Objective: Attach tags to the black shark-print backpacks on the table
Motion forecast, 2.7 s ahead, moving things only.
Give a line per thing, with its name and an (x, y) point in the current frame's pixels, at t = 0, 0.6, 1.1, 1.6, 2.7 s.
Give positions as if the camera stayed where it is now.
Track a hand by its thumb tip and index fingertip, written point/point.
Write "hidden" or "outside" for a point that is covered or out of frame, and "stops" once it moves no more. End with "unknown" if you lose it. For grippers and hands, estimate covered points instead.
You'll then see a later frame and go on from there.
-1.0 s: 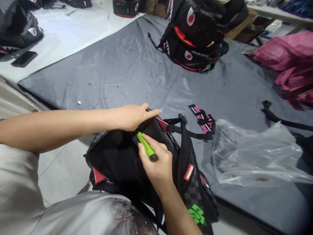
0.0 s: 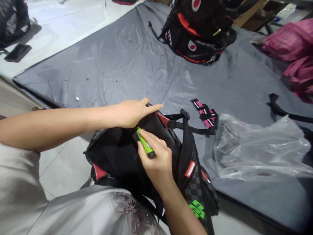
green pen-shaped tool: (145, 143) (158, 148) (210, 102) hidden (144, 142)
black shark-print backpack: (144, 164) (140, 160) (142, 154) (150, 157) (135, 167)
left hand: (136, 120)/(162, 105) (134, 118)/(160, 104) (132, 118)/(160, 106) (136, 120)/(162, 105) (125, 135)/(127, 109)
right hand: (142, 141)/(136, 131) (156, 146)/(151, 140) (201, 104)/(207, 104) unknown

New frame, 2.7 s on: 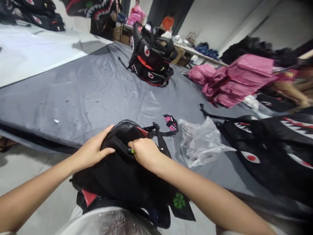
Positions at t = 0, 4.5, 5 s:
green pen-shaped tool: (131, 151) (259, 156) (210, 153)
black shark-print backpack: hidden (156, 94) (141, 133)
right hand: (135, 149)/(132, 151) (229, 148)/(224, 133) unknown

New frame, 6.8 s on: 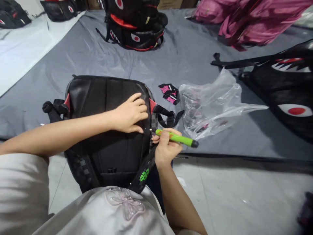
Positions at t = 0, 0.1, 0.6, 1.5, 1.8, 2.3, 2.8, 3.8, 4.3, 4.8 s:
green pen-shaped tool: (176, 138) (172, 136) (163, 131) (161, 126) (161, 124) (160, 121) (161, 123) (183, 166) hidden (130, 180)
black shark-print backpack: (109, 131) (108, 129) (106, 124) (106, 122) (106, 122) (106, 122) (107, 122) (108, 128) (96, 190) (119, 171)
left hand: (145, 129)/(141, 117) (145, 136)/(143, 122) (139, 125)/(137, 126) (137, 123)/(136, 123) (137, 123)/(136, 123) (136, 122)/(137, 122) (135, 122)/(137, 123) (140, 118)/(131, 114) (107, 155)/(96, 149) (123, 133)/(129, 110)
right hand: (163, 129)/(163, 131) (162, 127)/(160, 131) (150, 124)/(148, 129) (148, 120)/(146, 127) (147, 119)/(146, 128) (146, 118)/(146, 126) (147, 118)/(147, 126) (168, 162)/(172, 163) outside/(124, 234) (125, 165)/(117, 167)

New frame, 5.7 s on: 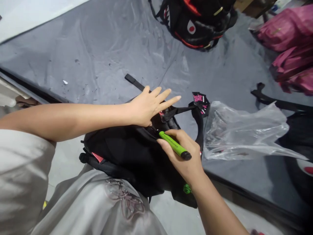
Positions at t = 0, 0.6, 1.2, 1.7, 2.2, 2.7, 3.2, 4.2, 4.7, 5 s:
green pen-shaped tool: (174, 145) (163, 142) (159, 139) (162, 142) (160, 139) (150, 136) (150, 138) (147, 133) (144, 130) (144, 131)
black shark-print backpack: (137, 153) (133, 151) (133, 150) (131, 149) (131, 149) (143, 160) (143, 159) (135, 148) stops
left hand: (152, 123)/(180, 98) (155, 122)/(178, 98) (160, 126)/(181, 99) (156, 124)/(179, 100) (156, 125)/(178, 100) (133, 121)/(164, 91) (131, 114)/(162, 94) (136, 115)/(163, 92) stops
right hand: (158, 139)/(162, 135) (158, 140)/(153, 133) (154, 138)/(152, 131) (155, 138)/(153, 133) (154, 137)/(153, 132) (144, 133)/(143, 127) (142, 133)/(143, 127) (141, 129)/(143, 124) (138, 127)/(140, 122) (139, 127)/(139, 122)

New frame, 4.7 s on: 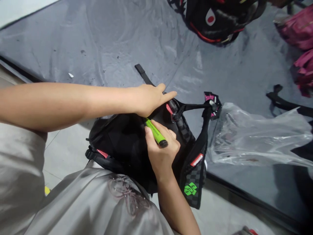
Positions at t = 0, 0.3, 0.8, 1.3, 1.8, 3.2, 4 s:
green pen-shaped tool: (156, 133) (156, 134) (158, 137) (154, 135) (225, 115) (259, 103) (172, 139)
black shark-print backpack: (143, 150) (142, 150) (141, 150) (135, 145) (139, 149) hidden (145, 158)
black and pink tag: hidden hidden hidden hidden (217, 110) (248, 99) (154, 131)
left hand: (147, 115)/(176, 93) (147, 115)/(176, 94) (147, 113)/(175, 94) (146, 111)/(173, 94) (145, 108)/(171, 94) unknown
right hand: (150, 129)/(151, 124) (150, 129)/(151, 124) (151, 130)/(151, 124) (149, 129)/(149, 123) (225, 116)/(222, 112) (241, 105)/(239, 106) (170, 137)/(161, 134)

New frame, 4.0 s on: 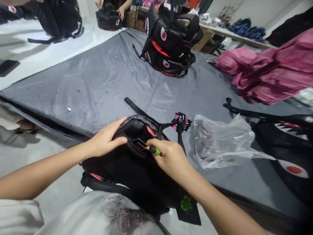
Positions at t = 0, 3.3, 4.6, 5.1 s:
black shark-print backpack: (134, 170) hidden (275, 142) (275, 142)
black shark-print backpack: (174, 33) (174, 33) (100, 51) (137, 139)
black shark-print backpack: (169, 62) hidden hidden (93, 80)
left hand: (128, 137)/(127, 116) (155, 104)/(156, 103) outside outside/(181, 179)

